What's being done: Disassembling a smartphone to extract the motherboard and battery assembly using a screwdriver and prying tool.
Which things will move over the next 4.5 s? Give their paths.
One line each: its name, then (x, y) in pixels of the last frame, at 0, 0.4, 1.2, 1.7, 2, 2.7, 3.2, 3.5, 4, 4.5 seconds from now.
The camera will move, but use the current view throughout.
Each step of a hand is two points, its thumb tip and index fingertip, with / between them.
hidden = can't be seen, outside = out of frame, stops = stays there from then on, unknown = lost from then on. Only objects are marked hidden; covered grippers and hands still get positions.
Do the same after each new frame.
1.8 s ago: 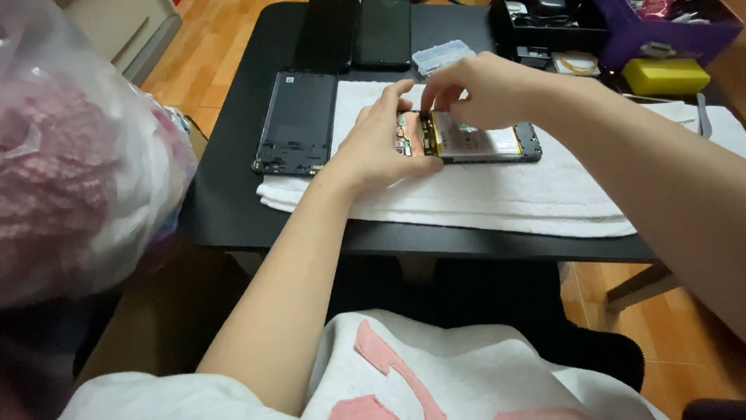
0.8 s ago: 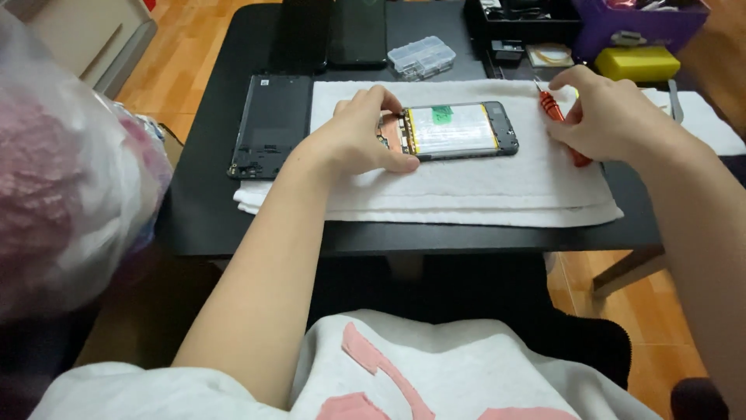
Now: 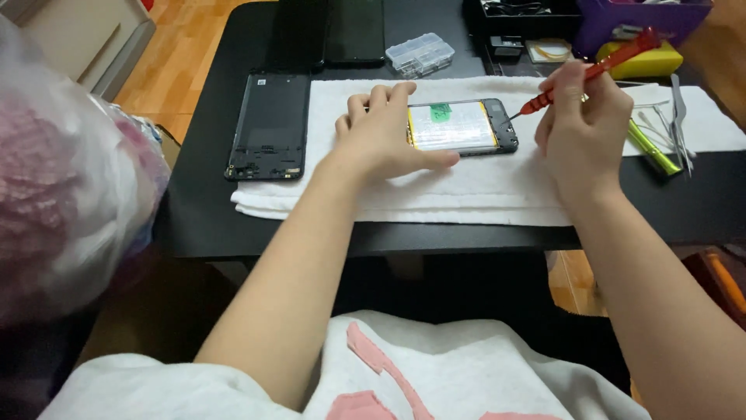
opened smartphone chassis: (443, 128) (443, 128) (442, 128) (442, 127) (439, 128) (422, 135) (423, 144) (426, 150) (416, 156) (434, 148)
red screwdriver: (587, 75) (582, 78) (556, 69) (593, 84) (558, 94) (439, 72) (402, 77) (365, 101) (337, 108) (347, 107)
left hand: (456, 162)/(412, 87) (456, 159)/(416, 97) (454, 156)/(410, 87) (401, 151)/(401, 71) (389, 135)/(401, 70) (391, 149)/(397, 78) (382, 146)/(420, 114) (376, 144)/(396, 133) (387, 140)/(353, 107) (386, 142)/(337, 99)
right hand: (575, 57)/(546, 95) (572, 58)/(532, 108) (546, 42)/(519, 98) (592, 62)/(553, 106) (543, 78)/(521, 106) (424, 84)/(430, 95) (394, 92)/(406, 103) (366, 120)/(394, 120) (351, 119)/(387, 131) (355, 113)/(389, 131)

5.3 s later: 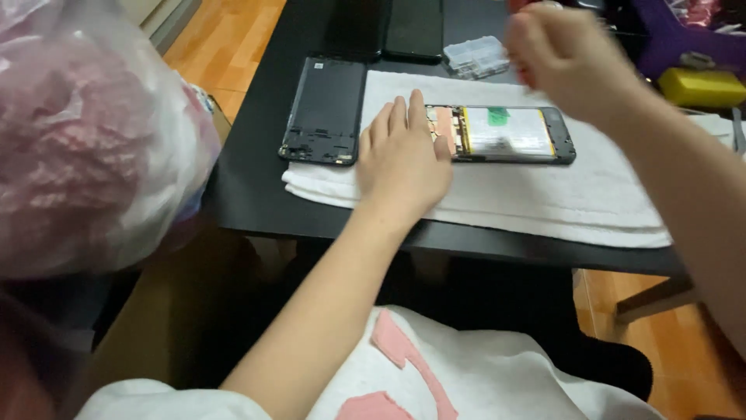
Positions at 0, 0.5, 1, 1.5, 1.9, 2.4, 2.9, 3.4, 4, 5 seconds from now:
red screwdriver: (521, 47) (603, 118) hidden hidden hidden hidden hidden (639, 132) stops
left hand: (442, 139)/(415, 92) (455, 146)/(457, 114) (462, 170)/(459, 58) (460, 169)/(466, 72) (458, 169)/(467, 82) (457, 165)/(462, 85) (453, 167)/(465, 86) (443, 151)/(436, 64) (508, 152)/(484, 91) (507, 155)/(484, 103)
right hand: (517, 18)/(520, 64) (546, 135)/(556, 111) (461, 151)/(464, 83) (474, 119)/(461, 98) (471, 107)/(463, 99) (449, 133)/(464, 106) (451, 134)/(471, 104) (514, 132)/(515, 93) (497, 94)/(491, 96) (504, 93)/(500, 98)

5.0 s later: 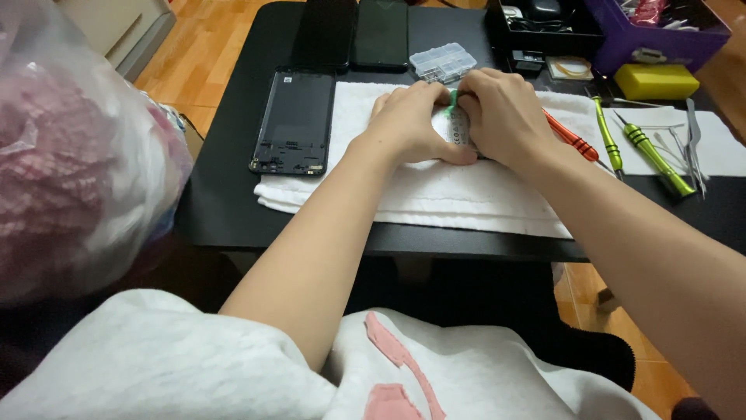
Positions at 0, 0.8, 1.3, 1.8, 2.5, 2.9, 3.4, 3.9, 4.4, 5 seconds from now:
opened smartphone chassis: (455, 128) (456, 126) (447, 128) (458, 122) (447, 88) (449, 85) (457, 82) stops
silver phone battery with yellow edges: (456, 126) (456, 126) (456, 126) (472, 121) (458, 89) (451, 90) (453, 94) stops
left hand: (474, 158)/(450, 109) (475, 159)/(453, 103) (364, 101)/(383, 63) (395, 89)/(390, 68) (404, 66)/(402, 63) (417, 65)/(418, 81) (427, 67)/(424, 85) stops
right hand: (469, 98)/(466, 102) (470, 99)/(466, 103) (420, 165)/(408, 128) (459, 163)/(479, 72) (486, 83)/(470, 109) (469, 57)/(467, 83) (478, 66)/(474, 93) (478, 70)/(471, 93) stops

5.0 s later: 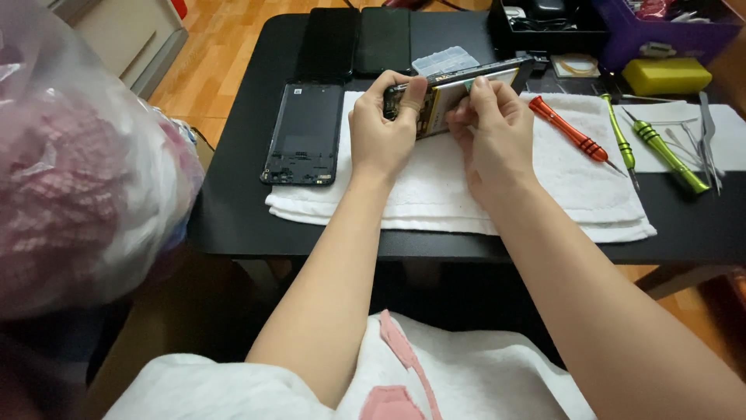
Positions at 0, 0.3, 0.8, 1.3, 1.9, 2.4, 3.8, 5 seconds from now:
opened smartphone chassis: (457, 92) (458, 92) (451, 87) (453, 87) (454, 86) (455, 86) (445, 145) (445, 145)
silver phone battery with yellow edges: (457, 99) (458, 99) (456, 103) (455, 105) (455, 105) (456, 111) (316, 45) (330, 113)
small black speaker cover: (521, 147) (521, 147) (521, 147) (521, 147) (521, 147) (521, 147) (537, 159) (569, 125)
left hand: (424, 76)/(421, 97) (425, 76)/(420, 97) (417, 76)/(417, 87) (425, 77)/(424, 94) (425, 80)/(423, 98) (423, 78)/(422, 96) (318, 22)/(273, 50) (326, 66)/(323, 66)
right hand: (480, 79)/(472, 103) (481, 79)/(474, 103) (476, 82)/(468, 107) (462, 61)/(454, 107) (462, 95)/(455, 119) (464, 101)/(456, 121) (517, 94)/(507, 89) (567, 139)/(586, 126)

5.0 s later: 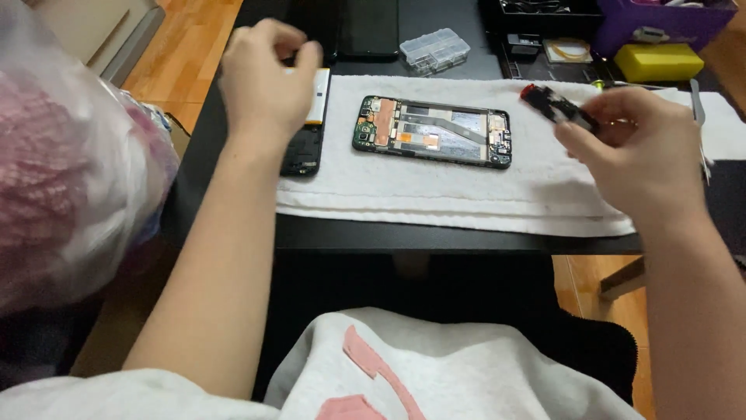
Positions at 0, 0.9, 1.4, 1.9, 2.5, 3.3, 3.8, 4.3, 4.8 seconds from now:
silver phone battery with yellow edges: (312, 98) (295, 103) stops
small black speaker cover: (562, 111) (304, 74) (310, 71) (299, 74) stops
left hand: (308, 47)/(305, 47) (290, 57)/(288, 66) (282, 77)/(291, 67) (258, 48)/(267, 25) (445, 141)/(414, 72) (432, 151)/(400, 49) (428, 154)/(392, 49) (424, 154)/(388, 47) (422, 152)/(387, 46)
right hand: (559, 127)/(578, 113) (495, 123)/(479, 120) (468, 157)/(493, 92) (479, 154)/(497, 58) (488, 156)/(494, 98) (496, 152)/(498, 115) (487, 154)/(498, 121) (488, 160)/(496, 124) (486, 161)/(498, 123)

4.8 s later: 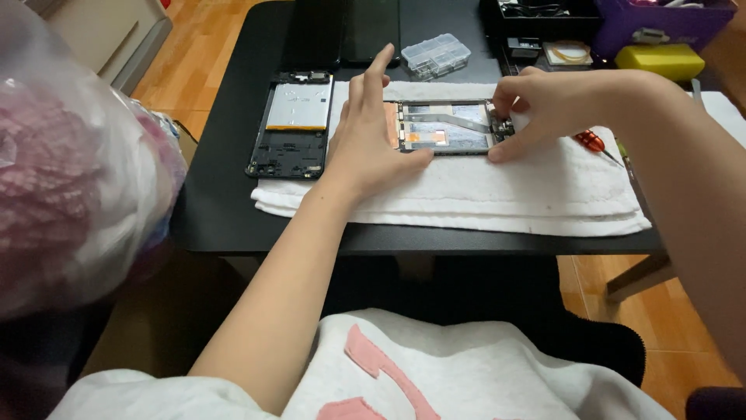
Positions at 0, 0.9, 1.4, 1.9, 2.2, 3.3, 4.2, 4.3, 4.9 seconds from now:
opened smartphone chassis: (441, 127) (444, 127) (459, 124) (460, 111) (459, 112) (461, 132) stops
left hand: (426, 152)/(391, 48) (434, 153)/(391, 50) (446, 149)/(397, 60) (438, 154)/(405, 56) (436, 155)/(401, 64) (438, 160)/(406, 84) stops
right hand: (490, 159)/(502, 122) (495, 159)/(513, 120) (440, 143)/(438, 120) (447, 117)/(434, 106) (431, 112)/(428, 106) (424, 110)/(429, 118) (424, 106)/(422, 121) (423, 108)/(424, 120) (450, 109)/(438, 115)

